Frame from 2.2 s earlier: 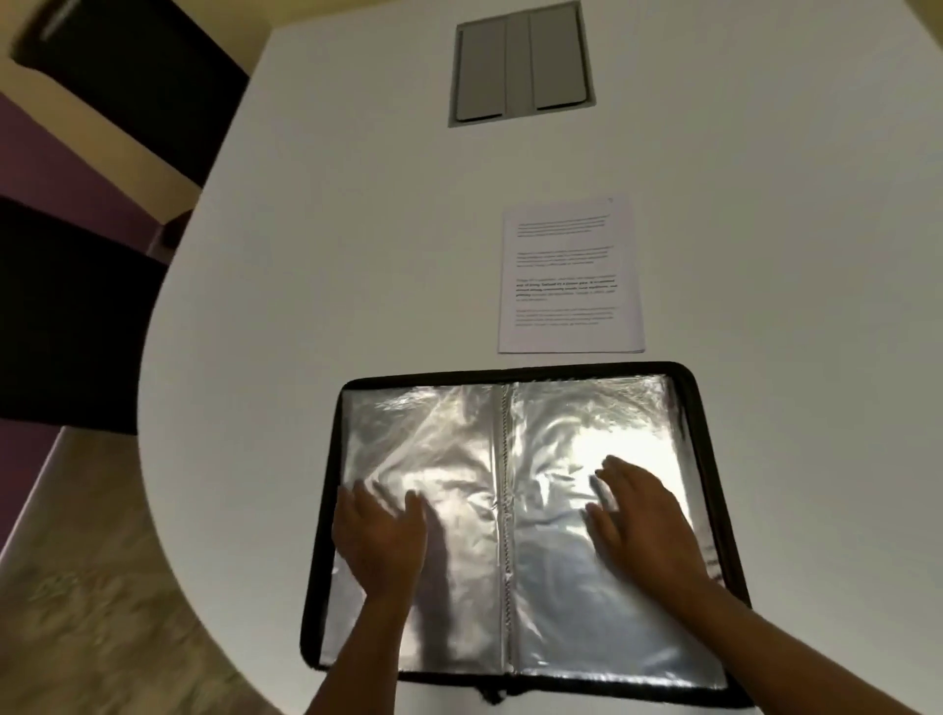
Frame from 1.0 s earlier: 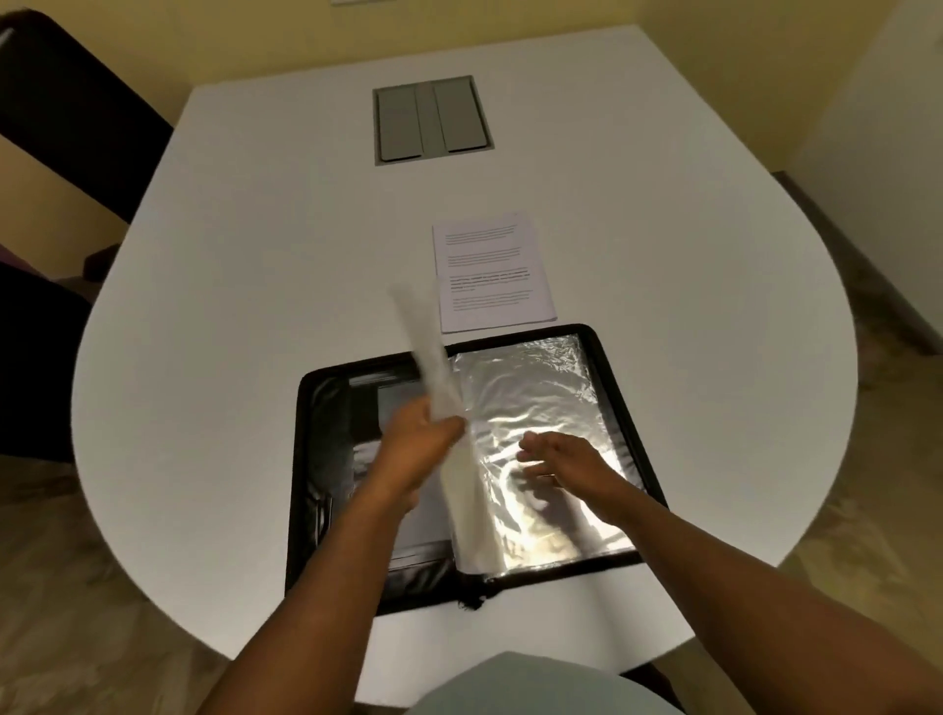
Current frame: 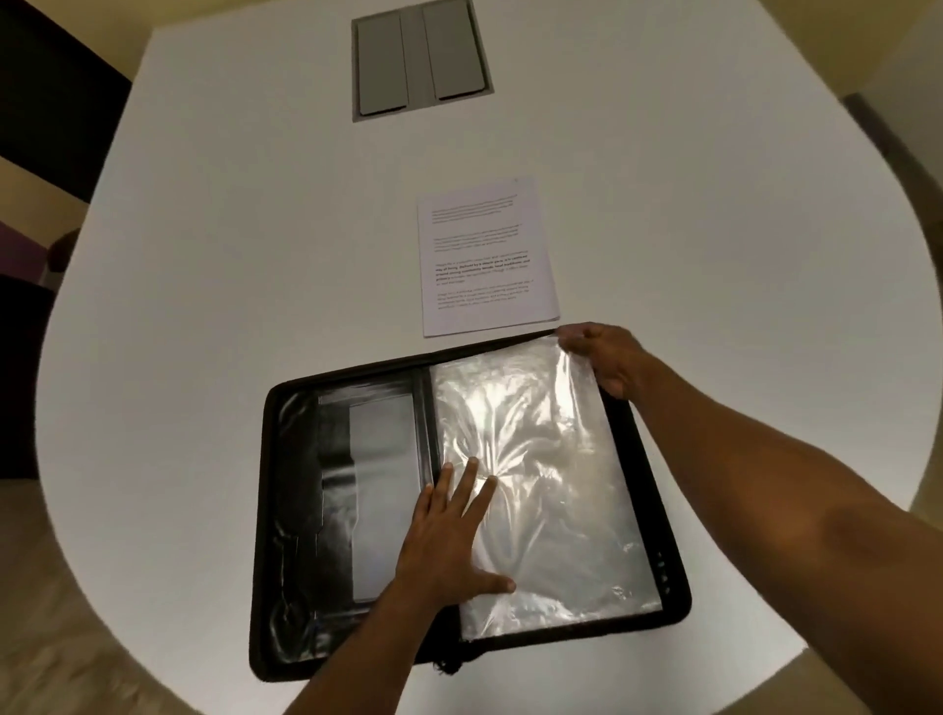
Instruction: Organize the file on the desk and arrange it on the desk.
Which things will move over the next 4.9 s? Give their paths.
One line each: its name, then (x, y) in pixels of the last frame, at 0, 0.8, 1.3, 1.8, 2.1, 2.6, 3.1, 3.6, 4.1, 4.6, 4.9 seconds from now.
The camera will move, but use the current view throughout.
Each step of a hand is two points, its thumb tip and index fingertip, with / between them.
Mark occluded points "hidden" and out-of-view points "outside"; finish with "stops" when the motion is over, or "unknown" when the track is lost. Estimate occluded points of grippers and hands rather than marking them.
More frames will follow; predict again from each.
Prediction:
black zip folder with plastic sleeves: (446, 498) (448, 494) (446, 495) (528, 504) (604, 484) (670, 446) (724, 409) (755, 378) (770, 368) (785, 355) (785, 355)
left hand: (517, 584)/(492, 472) (517, 562)/(472, 463) (300, 505)/(270, 511) (403, 525)/(350, 494) (504, 523)/(445, 479) (597, 491)/(530, 450) (660, 440)/(590, 403) (691, 401)/(623, 368) (696, 381)/(631, 345) (502, 356)/(459, 332) (477, 290)/(451, 296)
right hand: (558, 348)/(556, 342) (521, 453)/(535, 399) (553, 490)/(574, 435) (647, 494)/(666, 439) (730, 459)/(748, 412) (803, 409)/(823, 369) (849, 373)/(873, 336) (876, 332)/(895, 298) (868, 312)/(896, 288) (604, 288)/(617, 265) (553, 246)/(586, 223)

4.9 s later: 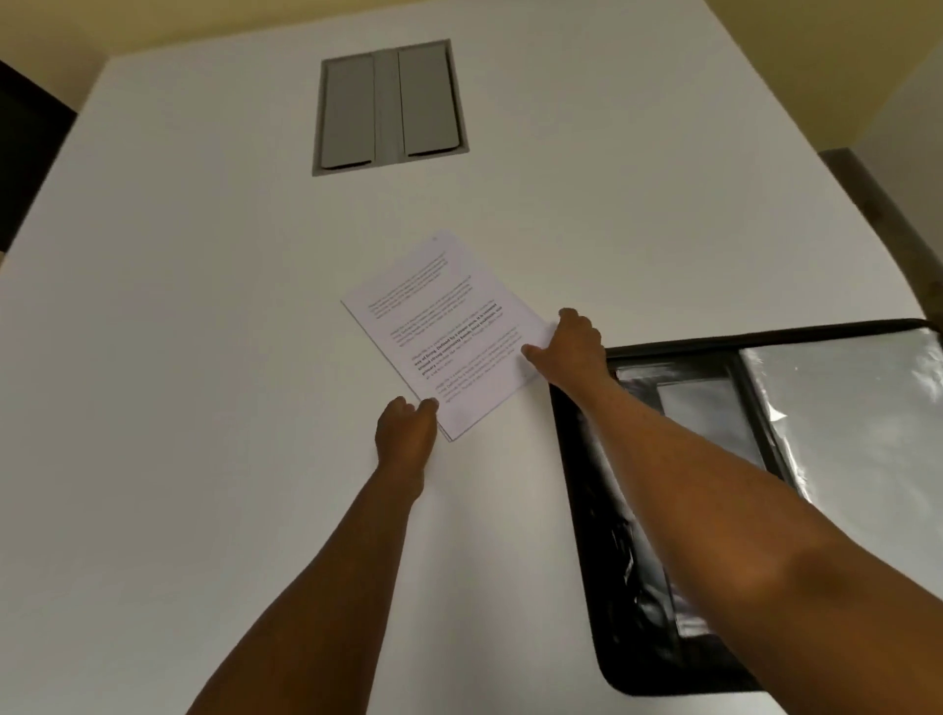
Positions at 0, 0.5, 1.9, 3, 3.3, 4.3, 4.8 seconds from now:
stack of printed papers: (446, 332) (430, 327) (421, 629) (409, 616) (409, 613) (413, 601) (413, 602)
left hand: (431, 400)/(403, 399) (396, 367)/(383, 375) outside/(339, 652) outside/(375, 652) outside/(396, 682) (346, 676)/(360, 683) (371, 703)/(372, 653)
right hand: (523, 347)/(562, 318) (496, 331)/(504, 326) (490, 714)/outside outside/(482, 678) (437, 709)/(467, 682) outside/(480, 681) outside/(457, 683)

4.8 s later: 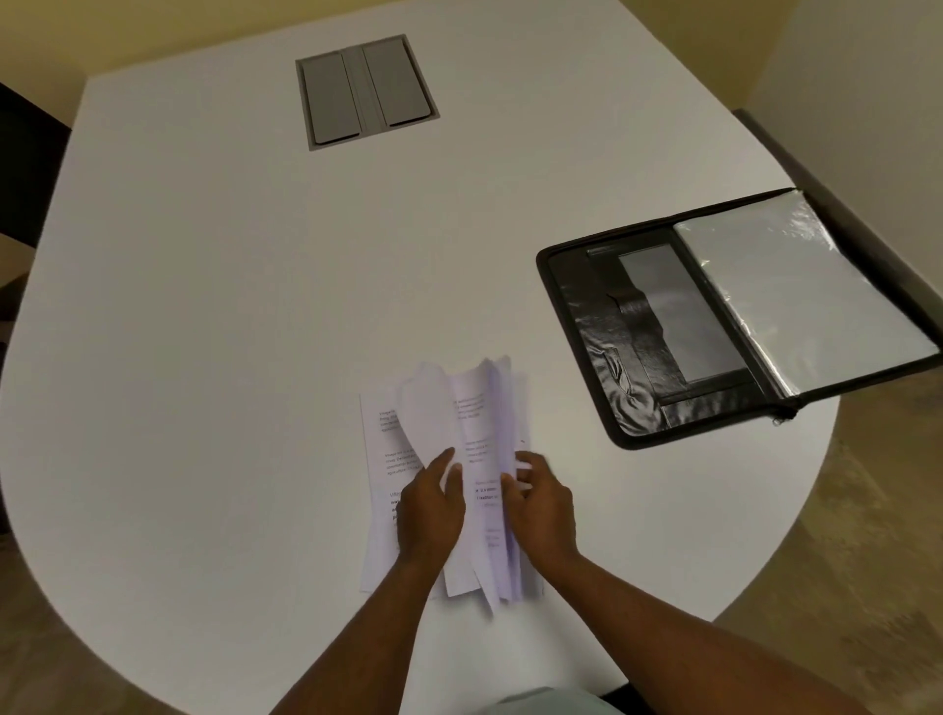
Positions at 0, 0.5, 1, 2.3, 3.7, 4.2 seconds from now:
stack of printed papers: (452, 484) (452, 483) (445, 483) (491, 473) (491, 473) hidden
printed paper sheet: hidden hidden (497, 469) (358, 231) (216, 288) (184, 278)
left hand: (456, 467)/(448, 446) (468, 468)/(457, 437) (455, 471)/(450, 439) (300, 301)/(294, 295) (220, 329)/(192, 325) (184, 319)/(153, 311)
right hand: (503, 474)/(513, 454) (502, 467)/(521, 482) (543, 450)/(537, 481) (413, 204)/(408, 223) (238, 312)/(248, 280) (207, 303)/(213, 268)

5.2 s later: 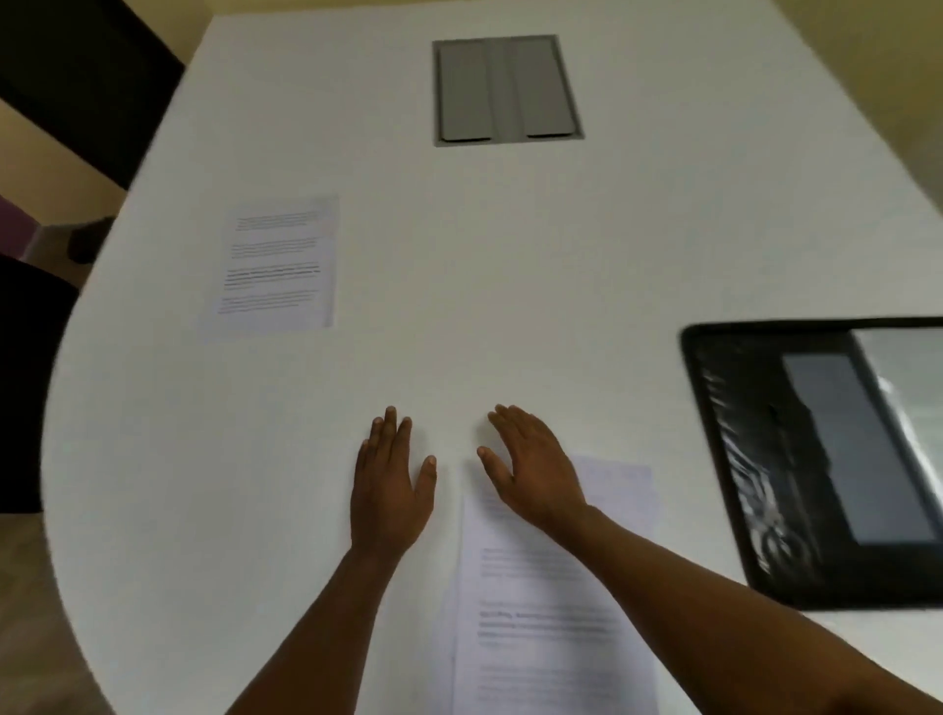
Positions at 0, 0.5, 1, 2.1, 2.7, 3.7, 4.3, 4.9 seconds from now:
stack of printed papers: (551, 607) (554, 607) (527, 584) (485, 550) (461, 535) (462, 535) (489, 561) (489, 561)
printed paper sheet: hidden hidden hidden (592, 571) (581, 561) (629, 532) (533, 316) (417, 262)
left hand: (428, 458)/(403, 422) (568, 665)/(531, 588) (613, 673)/(574, 598) (549, 610)/(523, 587) (556, 624)/(481, 560) (533, 619)/(485, 563) (445, 376)/(428, 351) (363, 295)/(355, 277)
right hand: (483, 446)/(494, 411) (638, 642)/(662, 605) (638, 642)/(641, 626) (589, 642)/(612, 595) (583, 593)/(616, 562) (701, 501)/(699, 511) (612, 307)/(606, 325) (469, 249)/(471, 266)

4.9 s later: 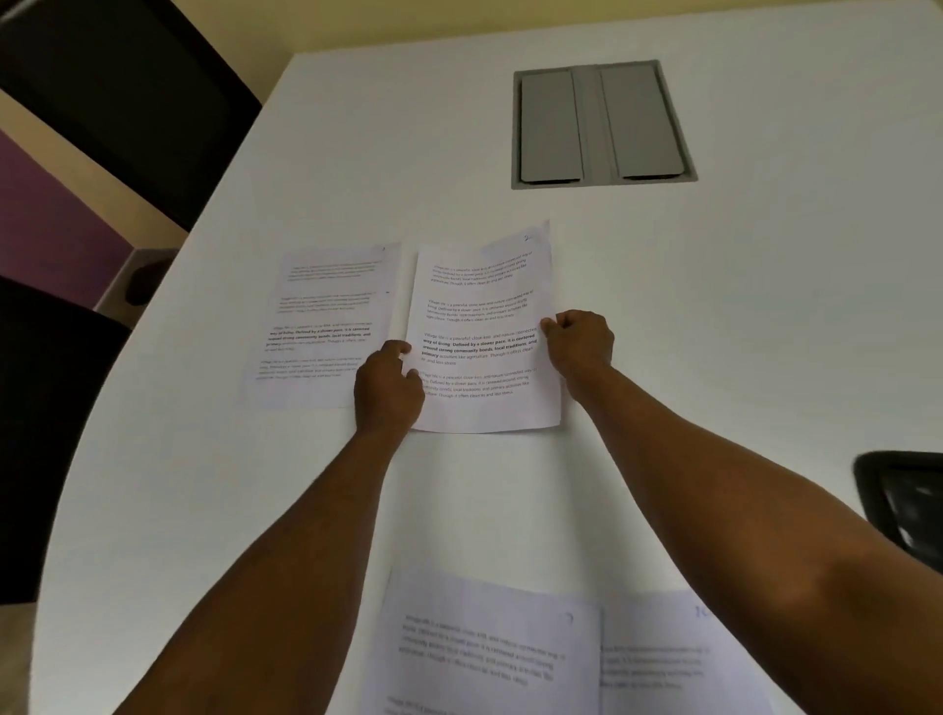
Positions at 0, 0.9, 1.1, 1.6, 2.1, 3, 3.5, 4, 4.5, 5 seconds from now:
stack of printed papers: (560, 663) (560, 663) (560, 663) (560, 663) (526, 634) (501, 618) (529, 638) (537, 651) (536, 666) (544, 683)
printed paper sheet: (482, 333) (429, 321) (423, 320) stops
left hand: (413, 371)/(405, 348) (340, 379)/(319, 365) (341, 379)/(303, 356) (429, 512)/(402, 469) outside outside outside outside outside outside
right hand: (548, 321)/(548, 340) (415, 376)/(433, 336) (409, 367)/(428, 327) (528, 576)/(541, 538) outside outside outside outside outside outside

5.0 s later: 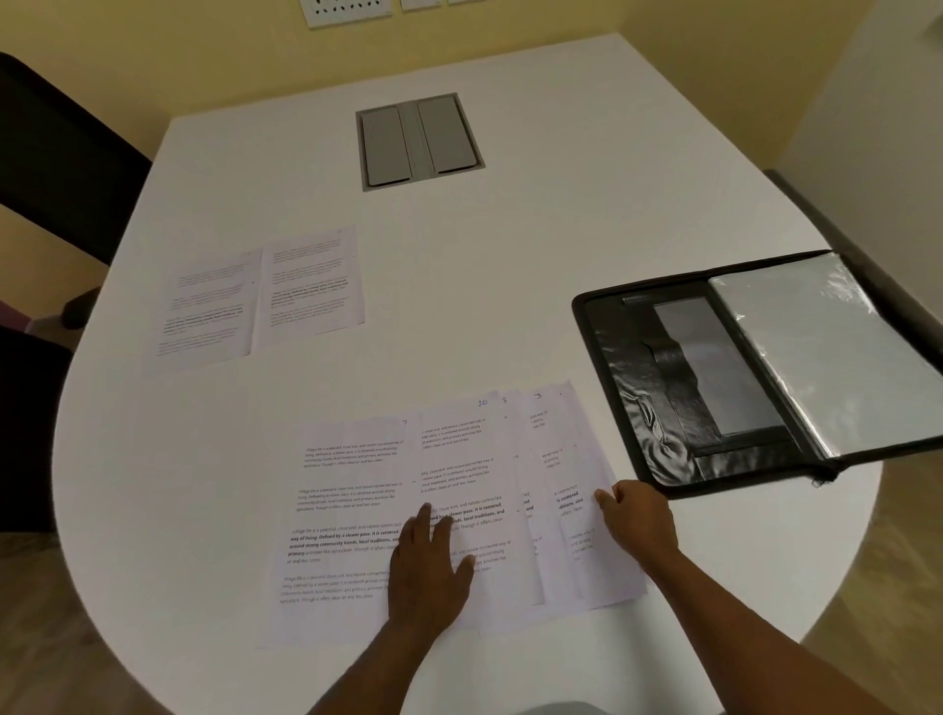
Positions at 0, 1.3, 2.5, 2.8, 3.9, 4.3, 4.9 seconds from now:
printed paper sheet: (575, 494) (571, 389) (452, 287) (432, 271) (411, 259) stops
left hand: (470, 550)/(444, 509) (475, 543)/(447, 503) (399, 315)/(398, 305) (387, 289)/(380, 282) (421, 332)/(402, 322) (480, 485)/(457, 458) (500, 585)/(468, 518)
right hand: (601, 494)/(618, 514) (617, 366)/(626, 376) (500, 271)/(509, 264) (474, 252)/(479, 247) (457, 329)/(470, 311) (545, 485)/(549, 466) (544, 555)/(561, 523)

